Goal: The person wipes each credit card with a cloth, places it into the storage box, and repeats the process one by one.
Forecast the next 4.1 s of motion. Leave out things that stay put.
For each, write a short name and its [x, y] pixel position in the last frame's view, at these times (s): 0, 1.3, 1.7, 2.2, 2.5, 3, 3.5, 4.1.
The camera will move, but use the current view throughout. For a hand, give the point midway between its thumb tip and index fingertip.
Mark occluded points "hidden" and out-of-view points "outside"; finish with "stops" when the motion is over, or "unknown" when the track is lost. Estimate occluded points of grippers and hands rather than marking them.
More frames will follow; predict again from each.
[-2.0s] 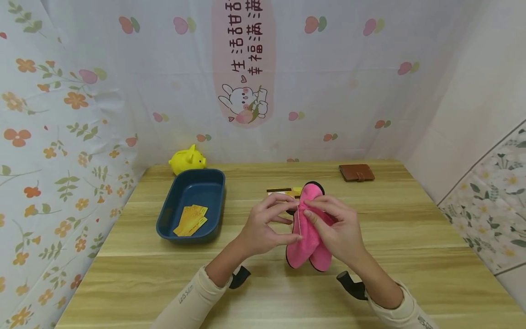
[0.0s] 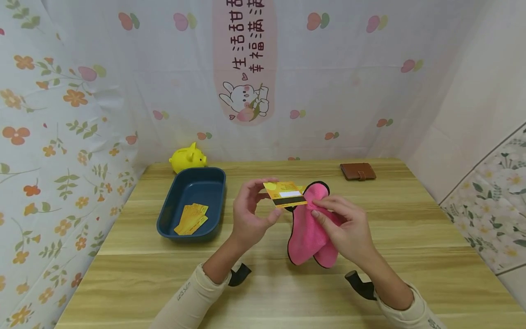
yellow credit card: [285, 195] [289, 203] [292, 204] [290, 202] [289, 205] [292, 208] [291, 207] [292, 212]
left hand: [277, 194] [280, 198] [287, 203] [284, 203] [288, 205] [294, 208] [296, 209] [297, 212]
right hand: [315, 212] [319, 209] [321, 208] [319, 209] [318, 210] [305, 219] [300, 225] [299, 221]

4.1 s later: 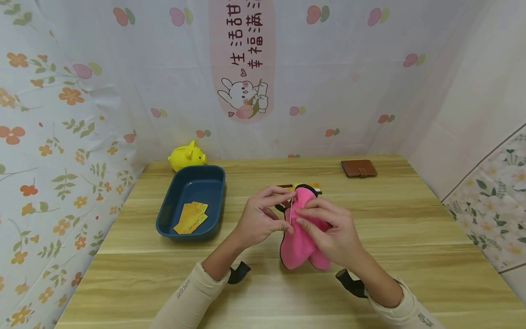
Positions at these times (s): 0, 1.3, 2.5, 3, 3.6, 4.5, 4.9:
pink cleaning cloth: [302, 230] [304, 227] [302, 228] [302, 234] [311, 239] [323, 241] [322, 241]
yellow credit card: [292, 211] [292, 212] [285, 202] [283, 199] [254, 194] [205, 198] [194, 212]
left hand: [297, 211] [300, 219] [284, 205] [280, 203] [249, 201] [200, 202] [191, 201]
right hand: [299, 220] [300, 207] [302, 210] [299, 218] [311, 222] [326, 224] [324, 224]

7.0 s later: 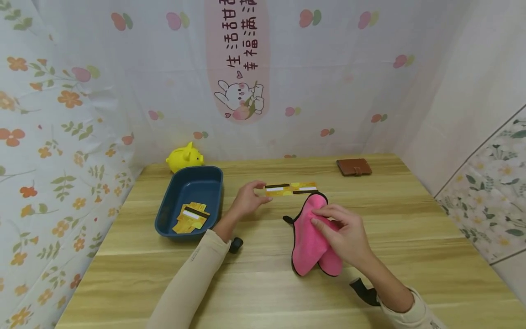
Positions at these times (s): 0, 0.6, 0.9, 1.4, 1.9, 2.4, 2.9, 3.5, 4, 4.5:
yellow credit card: [278, 189] [278, 189] [277, 189] [278, 189] [277, 190] [275, 188] [276, 190] [280, 198] [288, 202] [289, 205]
left hand: [271, 191] [272, 190] [272, 191] [272, 190] [271, 192] [270, 190] [272, 191] [276, 196] [282, 199] [282, 200]
right hand: [314, 220] [316, 222] [313, 223] [316, 223] [316, 222] [318, 223] [316, 223] [315, 220] [322, 213] [322, 208]

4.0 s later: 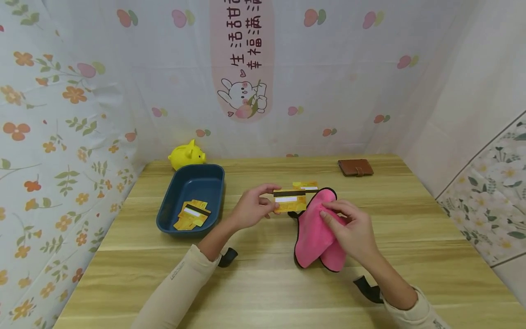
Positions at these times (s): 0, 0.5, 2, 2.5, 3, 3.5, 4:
pink cleaning cloth: [319, 232] [318, 230] [311, 226] [309, 228] stops
yellow credit card: [290, 200] [292, 204] [296, 203] [296, 205] [296, 204] [299, 208] [297, 211]
left hand: [284, 198] [284, 199] [299, 203] [302, 206] [302, 204] [304, 209] [305, 213]
right hand: [323, 212] [324, 207] [314, 210] [303, 218] [301, 221] [303, 215] [306, 207]

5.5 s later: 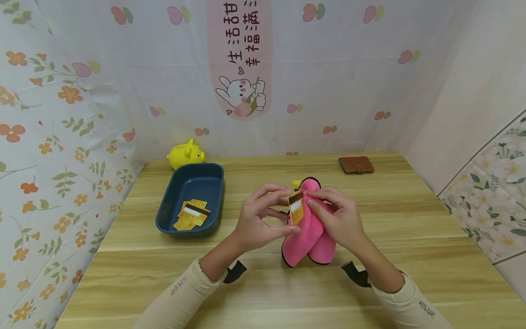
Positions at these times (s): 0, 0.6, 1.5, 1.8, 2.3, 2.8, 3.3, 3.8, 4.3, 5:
pink cleaning cloth: [309, 227] [309, 228] [309, 229] [307, 229] [308, 226] [312, 223] [313, 223] [309, 222] [304, 225] [300, 218]
yellow credit card: [297, 208] [291, 199] [286, 194] [286, 196] [287, 196] [289, 198] [290, 204] [287, 201] [288, 204] [281, 197]
left hand: [299, 215] [288, 202] [277, 194] [276, 195] [276, 193] [279, 192] [282, 202] [285, 200] [290, 203] [284, 196]
right hand: [310, 201] [310, 205] [312, 207] [312, 206] [315, 203] [320, 200] [320, 199] [315, 202] [304, 209] [293, 202]

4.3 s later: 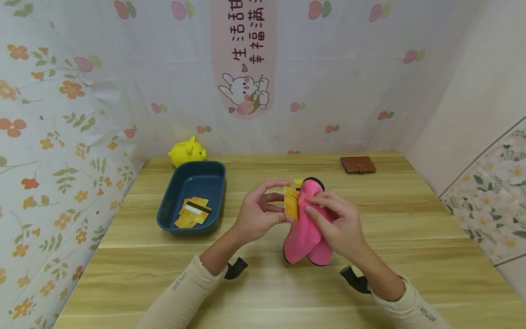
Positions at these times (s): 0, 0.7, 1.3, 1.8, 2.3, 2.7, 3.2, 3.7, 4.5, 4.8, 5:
pink cleaning cloth: [308, 225] [304, 217] [299, 213] [299, 216] [298, 219] stops
yellow credit card: [292, 203] [285, 196] [283, 194] [282, 194] [281, 192] [284, 198] [285, 202] [288, 207] [282, 202] stops
left hand: [294, 202] [288, 195] [287, 195] [286, 193] [286, 192] [288, 198] [294, 201] [292, 210] [281, 206] [278, 206] [273, 204]
right hand: [308, 208] [297, 202] [297, 205] [294, 206] [292, 211] [291, 212] [293, 204] [299, 201] [300, 201] stops

